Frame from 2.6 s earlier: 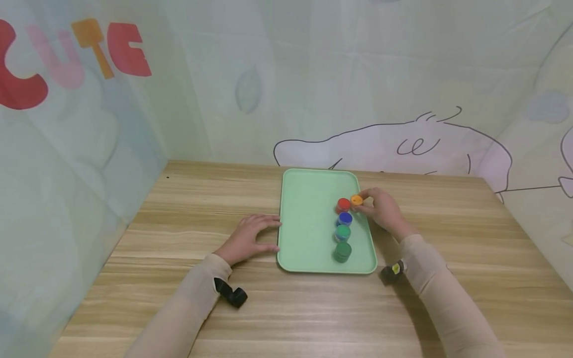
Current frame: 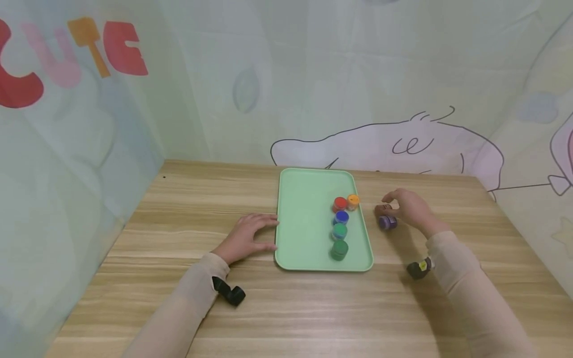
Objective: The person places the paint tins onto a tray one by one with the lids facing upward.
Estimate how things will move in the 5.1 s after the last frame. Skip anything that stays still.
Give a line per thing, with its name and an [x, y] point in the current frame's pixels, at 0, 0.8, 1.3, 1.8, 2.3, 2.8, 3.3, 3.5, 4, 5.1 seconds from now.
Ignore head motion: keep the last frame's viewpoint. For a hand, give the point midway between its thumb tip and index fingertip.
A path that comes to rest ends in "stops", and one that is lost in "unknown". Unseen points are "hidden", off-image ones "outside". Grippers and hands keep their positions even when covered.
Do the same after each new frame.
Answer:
brown-lidded paint tin: [382, 210] [382, 208] [382, 210] [382, 209] [382, 205] [376, 202] [365, 206] [361, 209] [355, 212] [355, 214]
right hand: [370, 206] [369, 209] [367, 210] [369, 210] [369, 206] [365, 204] [353, 208] [349, 210] [344, 215] [346, 216]

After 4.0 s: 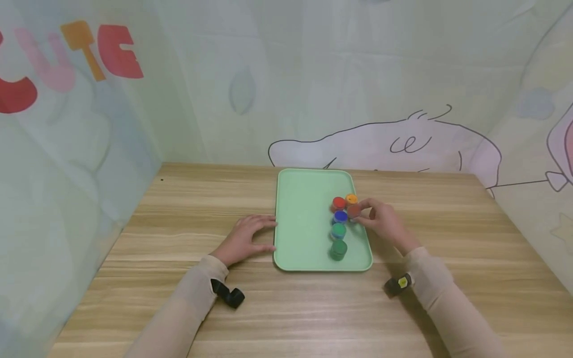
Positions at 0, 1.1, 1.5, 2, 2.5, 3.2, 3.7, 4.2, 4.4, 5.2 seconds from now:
purple-lidded paint tin: hidden hidden hidden hidden hidden [388, 218] [388, 217] [389, 215] [387, 215] [375, 217]
right hand: [342, 215] [344, 216] [344, 215] [346, 214] [353, 212] [370, 218] [371, 218] [373, 215] [374, 214] [364, 217]

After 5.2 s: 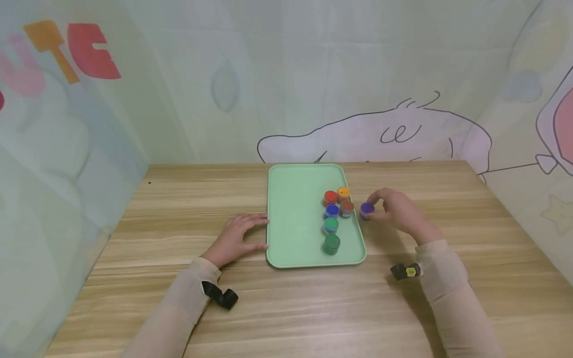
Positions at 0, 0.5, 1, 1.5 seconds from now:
purple-lidded paint tin: [367, 210] [356, 216] [350, 220] hidden
right hand: [355, 211] [344, 218] [340, 222] unknown

